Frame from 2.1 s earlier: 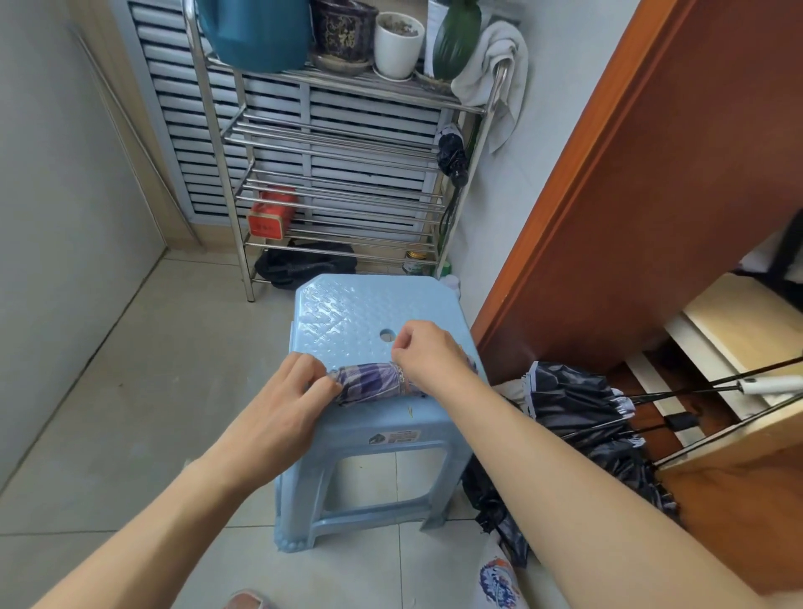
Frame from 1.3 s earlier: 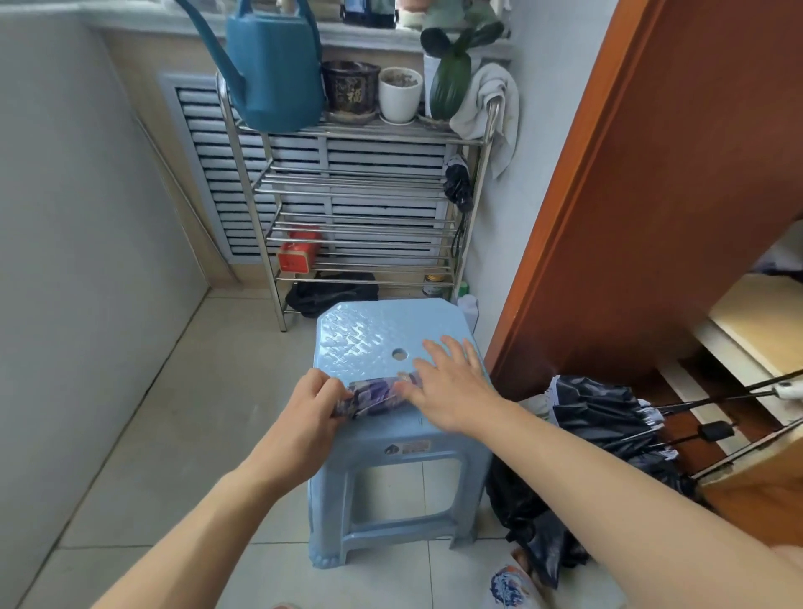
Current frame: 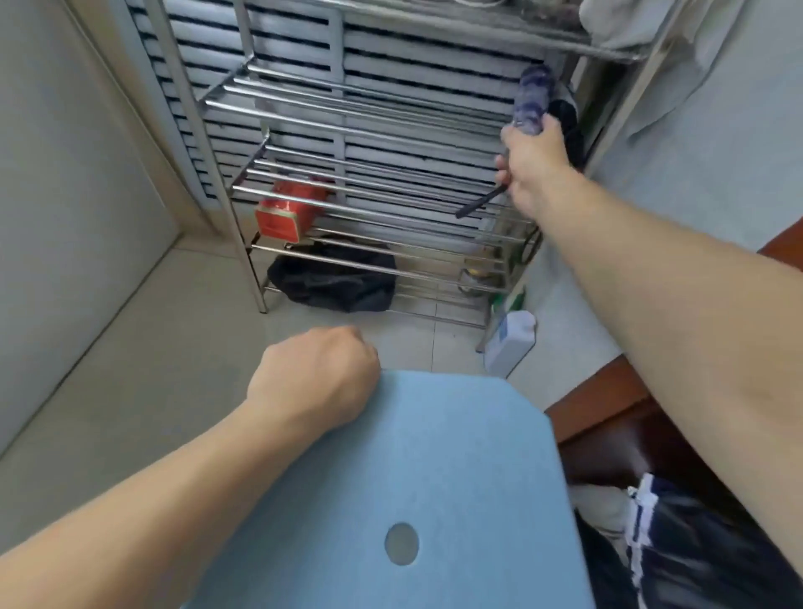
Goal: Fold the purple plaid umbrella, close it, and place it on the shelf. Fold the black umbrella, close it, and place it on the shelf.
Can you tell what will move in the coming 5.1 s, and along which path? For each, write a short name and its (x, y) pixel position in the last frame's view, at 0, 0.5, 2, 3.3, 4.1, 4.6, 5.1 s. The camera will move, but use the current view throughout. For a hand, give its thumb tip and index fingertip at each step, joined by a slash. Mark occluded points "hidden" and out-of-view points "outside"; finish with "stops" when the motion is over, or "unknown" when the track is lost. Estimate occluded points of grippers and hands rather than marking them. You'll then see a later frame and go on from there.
purple plaid folding umbrella: (531, 107) (518, 109) (525, 125) stops
black umbrella with black handle: (602, 565) (602, 565) outside (387, 504) (310, 531) (267, 477) (402, 489)
left hand: (354, 342)/(346, 360) (353, 340)/(344, 369) outside unknown
right hand: (511, 137)/(530, 121) (494, 148)/(523, 146) outside unknown

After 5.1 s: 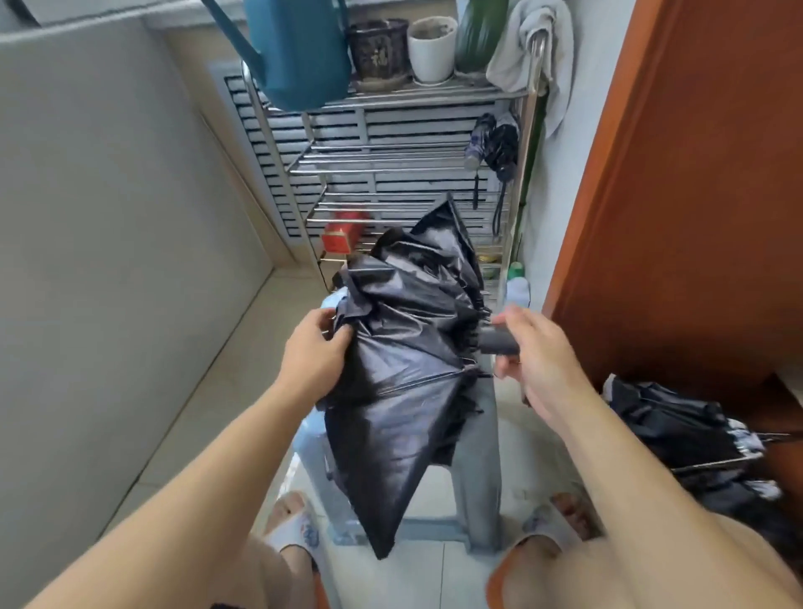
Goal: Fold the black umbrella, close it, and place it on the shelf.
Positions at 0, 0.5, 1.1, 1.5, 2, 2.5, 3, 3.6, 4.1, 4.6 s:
black umbrella with black handle: (408, 352) (433, 361) (429, 343) (410, 340) (387, 326) (367, 327) (358, 351) (351, 361) (347, 356) (346, 354)
left hand: (349, 323)/(342, 314) (445, 306)/(391, 203) (423, 269)/(412, 257) (421, 256)/(399, 283) (367, 257)/(367, 251) (348, 254)/(347, 260) (360, 267)/(368, 258) (350, 287)/(354, 275) (329, 292)/(321, 297) (337, 287)/(329, 292)
right hand: (513, 307)/(494, 326) (360, 186)/(379, 193) (341, 231)/(345, 221) (339, 70)/(352, 56) (432, 250)/(422, 257) (431, 235)/(419, 230) (379, 285)/(382, 276) (360, 301)/(345, 292) (400, 261)/(385, 238) (396, 262)/(382, 218)

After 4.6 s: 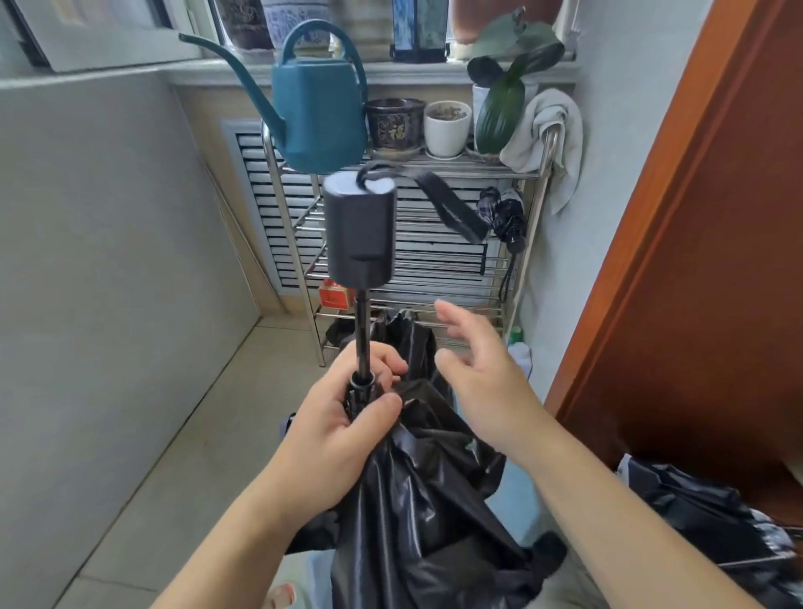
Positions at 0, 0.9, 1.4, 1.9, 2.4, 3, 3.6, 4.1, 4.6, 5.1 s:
black umbrella with black handle: (408, 477) (405, 491) (409, 486) (427, 495) (427, 512) (416, 432) (403, 386) (417, 452) (424, 467) (423, 454)
left hand: (396, 392)/(386, 398) (417, 370)/(407, 370) (421, 356)/(399, 374) (439, 366)/(415, 328) (451, 385)/(414, 347) (299, 377)/(334, 399) (268, 354)/(317, 364) (296, 395)/(309, 400) (396, 409)/(388, 414) (383, 394)/(350, 347)
right hand: (441, 352)/(427, 303) (406, 397)/(375, 388) (289, 207)/(334, 287) (346, 317)/(348, 309) (359, 335)/(410, 341) (511, 404)/(516, 430) (510, 363)/(503, 379) (516, 419)/(511, 444) (473, 394)/(454, 395) (466, 387)/(477, 371)

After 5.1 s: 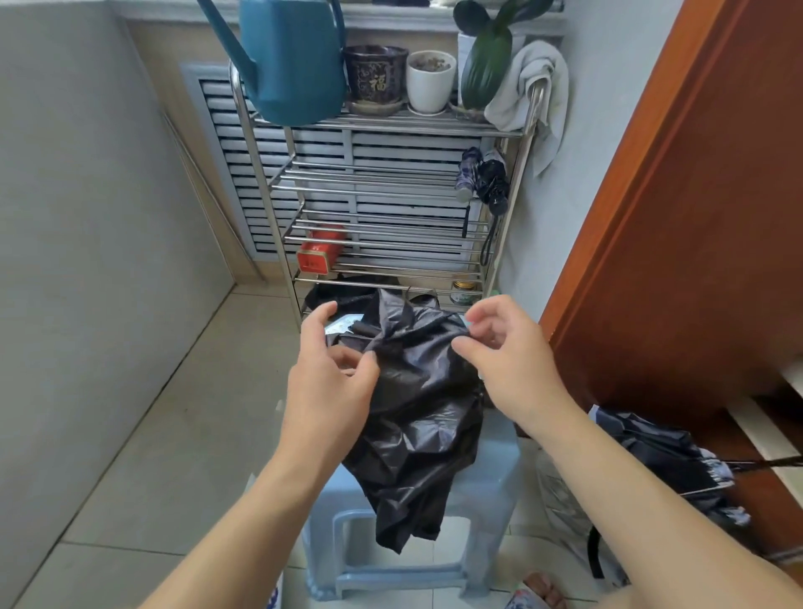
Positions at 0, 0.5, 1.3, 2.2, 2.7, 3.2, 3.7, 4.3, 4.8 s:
black umbrella with black handle: (414, 402) (425, 405) (417, 401) (416, 402) (415, 388) (411, 394) (406, 393) (399, 390) (414, 404)
left hand: (374, 345)/(340, 300) (410, 332)/(396, 288) (375, 308)/(377, 284) (391, 303)/(389, 289) (358, 325)/(365, 314) (352, 363)/(336, 311) (336, 331)/(342, 331) (295, 332)/(298, 351) (425, 388)/(408, 363)
right hand: (455, 339)/(466, 322) (460, 347)/(460, 312) (473, 348)/(472, 313) (472, 337)/(474, 302) (503, 285)/(498, 283) (488, 291)/(491, 272) (455, 325)/(460, 282) (499, 292)/(503, 286) (441, 384)/(434, 354)

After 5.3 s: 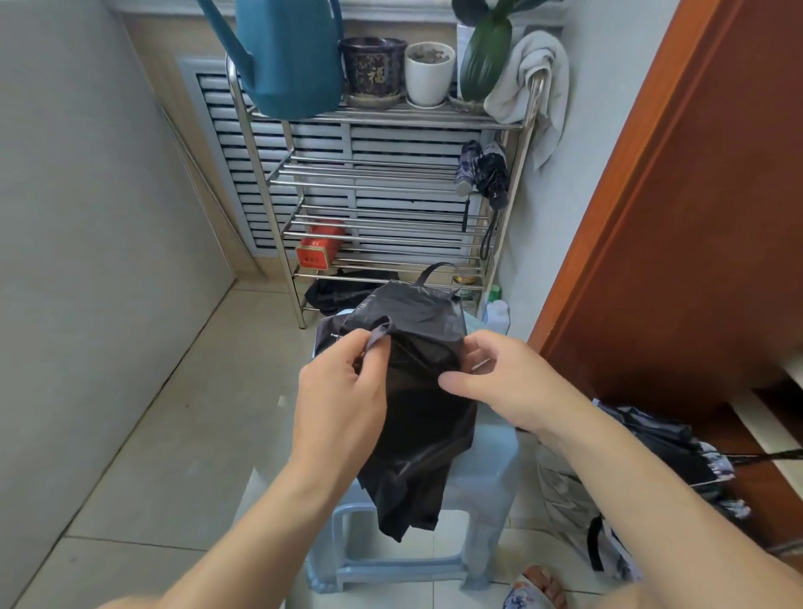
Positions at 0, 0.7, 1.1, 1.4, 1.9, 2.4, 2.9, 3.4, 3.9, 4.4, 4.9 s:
black umbrella with black handle: (414, 396) (418, 392) (422, 397) (405, 386) (406, 387) (410, 388) (413, 390) (409, 385) (409, 376) (413, 380) (416, 379)
left hand: (379, 334)/(365, 378) (385, 329)/(380, 273) (382, 321)/(398, 312) (294, 297)/(300, 280) (332, 361)/(324, 354) (328, 367)/(316, 373) (326, 364)/(330, 327) (320, 341)/(327, 340) (354, 304)/(358, 313) (360, 325)/(359, 334) (360, 327)/(360, 332)
right hand: (437, 377)/(444, 362) (487, 334)/(488, 301) (490, 331)/(483, 313) (488, 302)/(487, 299) (471, 301)/(471, 288) (475, 304)/(473, 293) (482, 299)/(479, 289) (475, 284)/(475, 270) (467, 273)/(468, 258) (463, 297)/(470, 293) (482, 287)/(488, 286)

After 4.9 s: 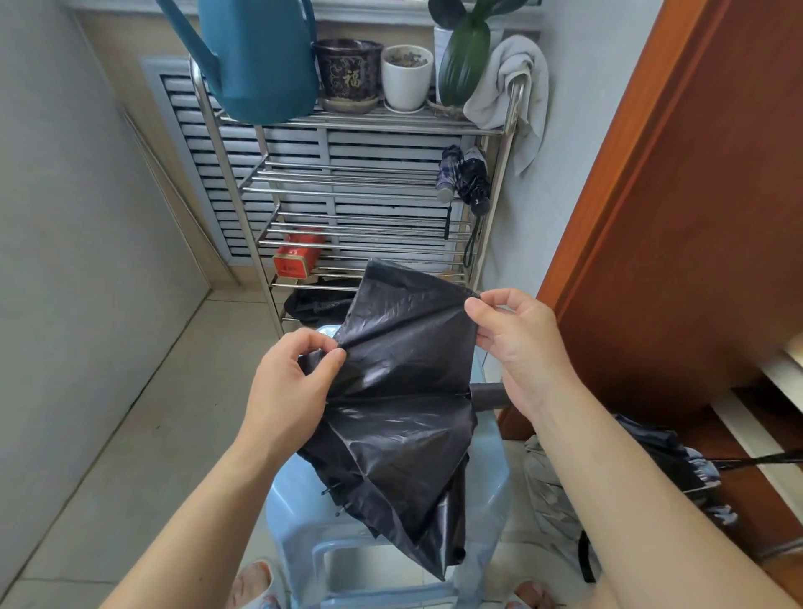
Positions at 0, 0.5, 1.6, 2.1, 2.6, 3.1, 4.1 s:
black umbrella with black handle: (399, 402) (394, 398) (390, 424) (393, 417) (391, 424) (397, 425) (429, 426)
left hand: (338, 349)/(337, 355) (314, 344)/(320, 344) (303, 438)/(318, 372) (314, 402)/(316, 365) (321, 420)/(319, 420) (314, 426)/(326, 381) (399, 362)/(414, 333)
right hand: (466, 303)/(473, 302) (454, 285)/(450, 285) (461, 392)/(442, 375) (459, 347)/(447, 363) (444, 378)/(459, 385) (483, 318)/(473, 304) (504, 343)/(503, 306)

